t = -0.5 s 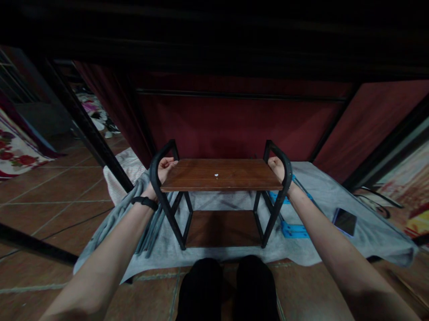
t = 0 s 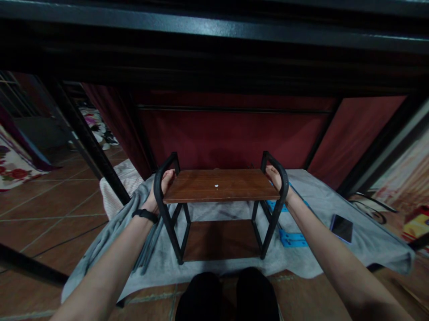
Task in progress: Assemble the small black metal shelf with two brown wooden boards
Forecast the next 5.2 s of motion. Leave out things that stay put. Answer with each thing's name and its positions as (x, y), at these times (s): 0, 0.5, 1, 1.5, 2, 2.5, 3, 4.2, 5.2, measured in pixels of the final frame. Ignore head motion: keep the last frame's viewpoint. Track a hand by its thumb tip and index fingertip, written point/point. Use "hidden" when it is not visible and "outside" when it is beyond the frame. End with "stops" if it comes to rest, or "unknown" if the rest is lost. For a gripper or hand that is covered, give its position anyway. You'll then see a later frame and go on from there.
left hand: (174, 171)/(175, 173) (173, 171)/(175, 173) (171, 176)/(172, 174) (155, 207)/(156, 202) (158, 261)/(157, 257) (172, 258)/(171, 257) (181, 254)/(180, 255) (180, 258)/(177, 264) unknown
right hand: (264, 168)/(264, 171) (266, 169)/(264, 173) (267, 169)/(263, 170) (284, 193)/(283, 193) (285, 246)/(282, 245) (268, 254)/(268, 257) stops

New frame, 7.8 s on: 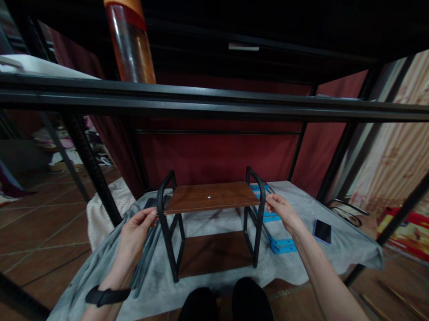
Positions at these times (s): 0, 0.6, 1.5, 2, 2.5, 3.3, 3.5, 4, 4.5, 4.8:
left hand: (159, 212)/(158, 210) (159, 214)/(155, 211) (170, 189)/(169, 189) (174, 188)/(172, 189) unknown
right hand: (265, 197)/(267, 203) (263, 197)/(264, 201) (256, 186)/(256, 185) (248, 182)/(250, 185) stops

